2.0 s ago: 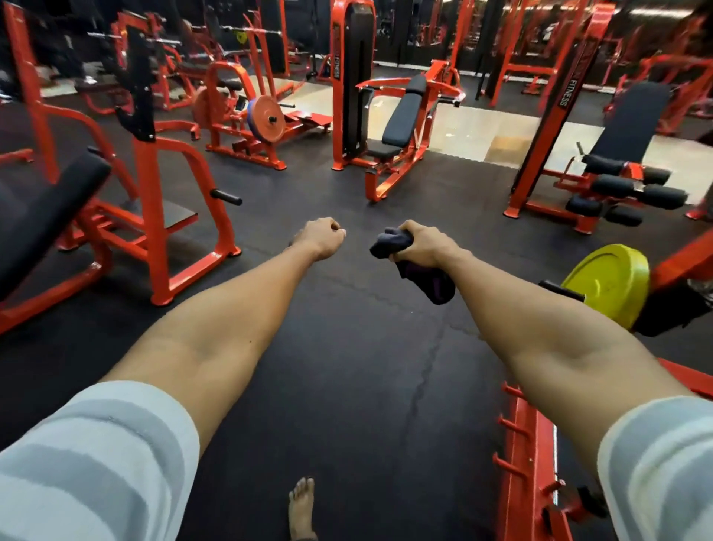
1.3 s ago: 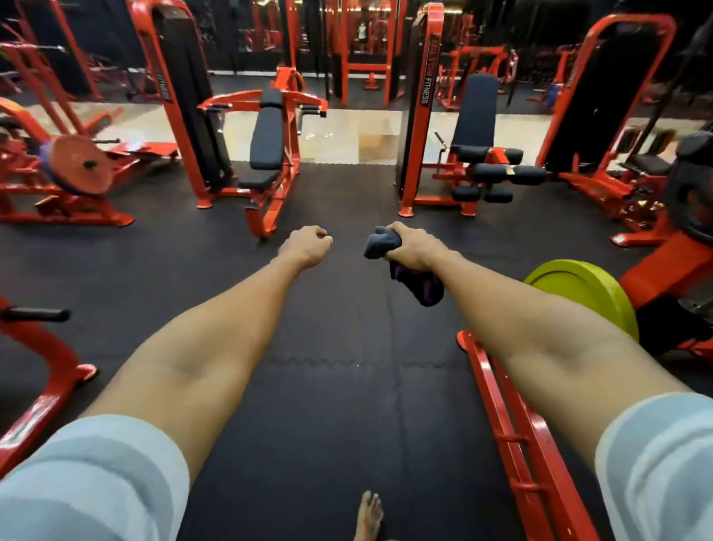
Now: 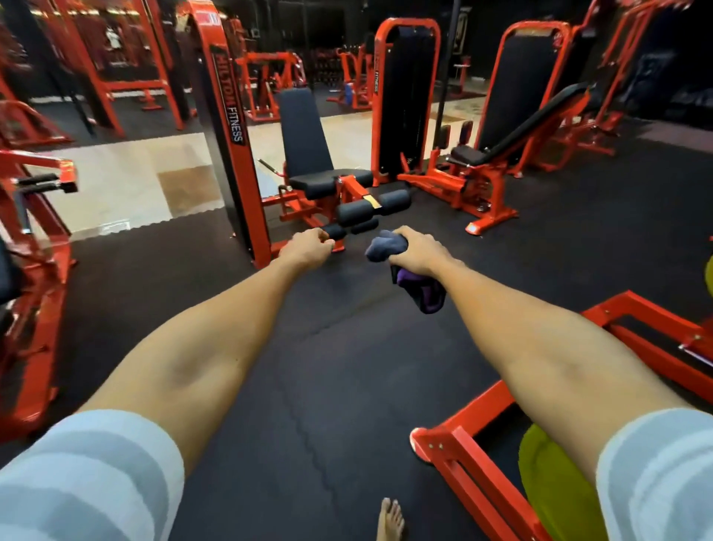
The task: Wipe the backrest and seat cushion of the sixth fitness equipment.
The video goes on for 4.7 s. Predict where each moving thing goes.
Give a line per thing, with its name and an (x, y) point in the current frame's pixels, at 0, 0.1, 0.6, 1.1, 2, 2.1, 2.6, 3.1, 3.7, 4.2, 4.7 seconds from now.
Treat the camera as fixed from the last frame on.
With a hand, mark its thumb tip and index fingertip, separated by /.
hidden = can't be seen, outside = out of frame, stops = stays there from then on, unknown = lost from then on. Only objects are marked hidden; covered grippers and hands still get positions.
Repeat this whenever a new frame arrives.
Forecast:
dark grey and purple cleaning cloth: (408, 273) (418, 252) (453, 191) (474, 153) (557, 136) (566, 133) (622, 121) (677, 108) outside outside outside
left hand: (336, 240)/(331, 240) (353, 228)/(349, 228) (399, 172)/(396, 175) (439, 136)/(437, 139) (524, 127)/(524, 131) (535, 125)/(535, 129) (600, 106)/(600, 109) (651, 94)/(653, 96) (702, 89)/(705, 91) outside outside
right hand: (391, 256)/(394, 236) (401, 241)/(405, 224) (439, 180)/(444, 169) (461, 145)/(470, 136) (547, 128)/(555, 124) (555, 127)/(564, 124) (614, 114)/(627, 103) (668, 102)/(688, 93) (712, 100)/outside outside outside

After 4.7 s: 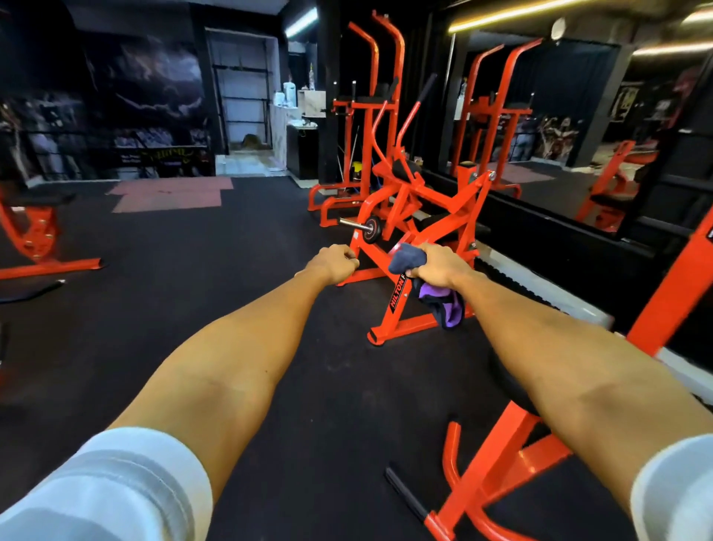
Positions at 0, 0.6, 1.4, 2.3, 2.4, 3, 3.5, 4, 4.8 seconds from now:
dark grey and purple cleaning cloth: (430, 288) (434, 238) (497, 228) (547, 215) (559, 208) (559, 201) (545, 191) (515, 182) (462, 164)
left hand: (356, 262)/(357, 260) (392, 215)/(394, 217) (468, 205)/(468, 208) (526, 194)/(527, 196) (535, 190)/(536, 192) (537, 185)/(537, 186) (519, 180)/(518, 182) (494, 178)/(491, 179) (452, 154)/(448, 156)
right hand: (407, 274)/(414, 258) (419, 227)/(431, 219) (487, 217)/(501, 214) (542, 203)/(551, 203) (552, 200)/(561, 200) (551, 194)/(554, 194) (537, 184)/(538, 184) (510, 178)/(509, 175) (460, 160)/(455, 156)

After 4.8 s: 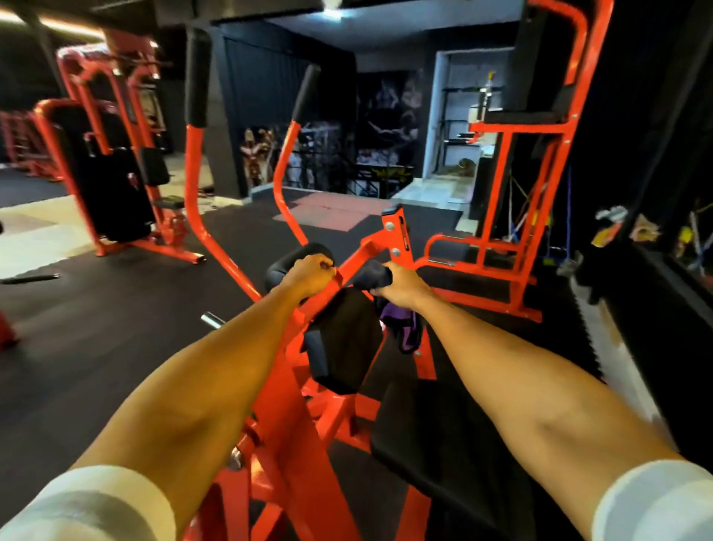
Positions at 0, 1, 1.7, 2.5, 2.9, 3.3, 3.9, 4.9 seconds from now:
dark grey and purple cleaning cloth: (390, 307) (300, 260) (308, 251) (300, 263) (321, 250) (303, 266) (299, 258) (312, 249)
left hand: (330, 272)/(333, 273) (276, 269)/(277, 267) (272, 268)/(275, 260) (273, 264)/(277, 261) (274, 262)/(278, 261) (274, 260)/(278, 259) (274, 260)/(272, 272) (279, 259)/(279, 262)
right hand: (369, 294)/(380, 276) (286, 268)/(298, 257) (300, 249)/(307, 242) (291, 270)/(302, 257) (318, 252)/(327, 244) (298, 276)/(303, 262) (299, 269)/(297, 256) (305, 257)/(308, 249)

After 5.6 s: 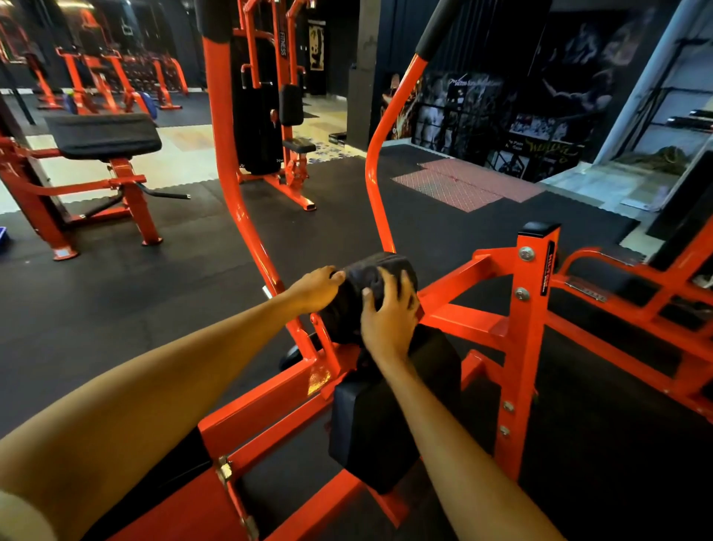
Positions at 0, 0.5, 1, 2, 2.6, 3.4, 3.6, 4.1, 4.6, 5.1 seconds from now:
dark grey and purple cleaning cloth: (379, 277) (394, 269) (400, 268) (363, 288) (364, 285) (388, 273) (393, 270) (393, 262) (388, 268) (358, 288)
left hand: (338, 274)/(339, 274) (339, 275)/(349, 271) (334, 272)/(342, 263) (336, 270)/(342, 285) (336, 279)/(344, 284) (330, 277)/(338, 284) (320, 277)/(334, 275) (331, 278)/(349, 267) (333, 280)/(344, 274) (325, 280)/(336, 291)
right hand: (367, 293)/(380, 274) (380, 279)/(394, 263) (399, 269)/(409, 257) (360, 306)/(364, 281) (360, 301)/(365, 276) (386, 288)/(389, 266) (391, 280)/(396, 264) (392, 269)/(398, 257) (379, 273)/(390, 262) (346, 297)/(358, 279)

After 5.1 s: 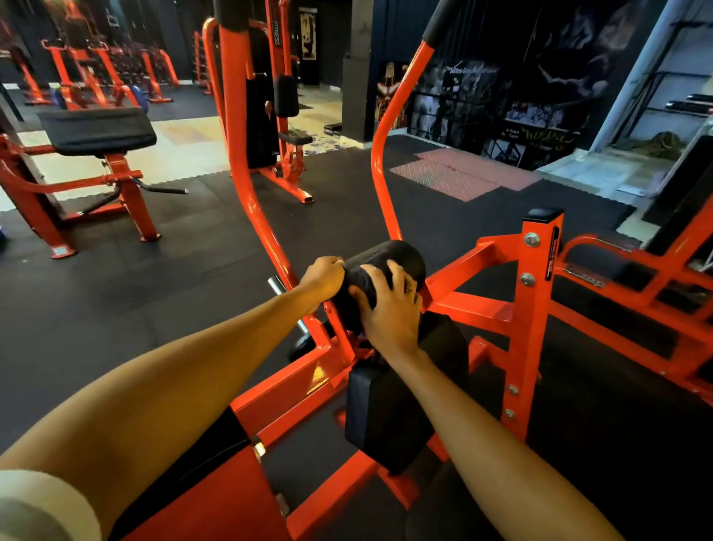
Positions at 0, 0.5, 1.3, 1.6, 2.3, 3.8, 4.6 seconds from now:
dark grey and purple cleaning cloth: (370, 277) (375, 261) (360, 265) (392, 247) (398, 295) (402, 345) (423, 325)
left hand: (337, 269)/(348, 280) (335, 262)/(341, 273) (335, 267)/(343, 270) (333, 268)/(346, 272) (355, 297)/(342, 266) (369, 394)/(360, 368) (375, 381)/(373, 358)
right hand: (359, 285)/(369, 268) (358, 261)/(378, 255) (345, 287)/(354, 263) (389, 249)/(396, 238) (390, 303)/(394, 273) (393, 347)/(398, 338) (413, 325)/(422, 312)

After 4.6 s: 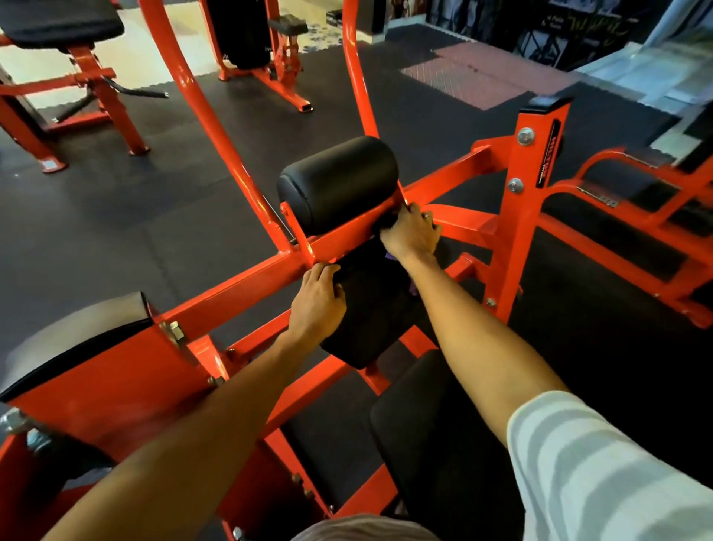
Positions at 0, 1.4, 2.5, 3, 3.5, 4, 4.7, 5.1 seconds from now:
dark grey and purple cleaning cloth: (394, 232) (416, 223) (446, 249) (424, 252) (401, 280) (373, 293) (372, 316) (358, 302)
left hand: (336, 285)/(337, 263) (389, 260)/(387, 229) (389, 256)/(389, 230) (389, 254)/(388, 231) (384, 256)/(388, 232) (358, 266)/(363, 247) (355, 271)/(360, 251) (349, 275)/(354, 259)
right hand: (383, 231)/(395, 219) (413, 217)/(422, 218) (443, 253)/(460, 250) (414, 260)/(435, 249) (383, 288)/(405, 271) (361, 304)/(385, 281) (359, 325)/(390, 304) (310, 333)/(365, 299)

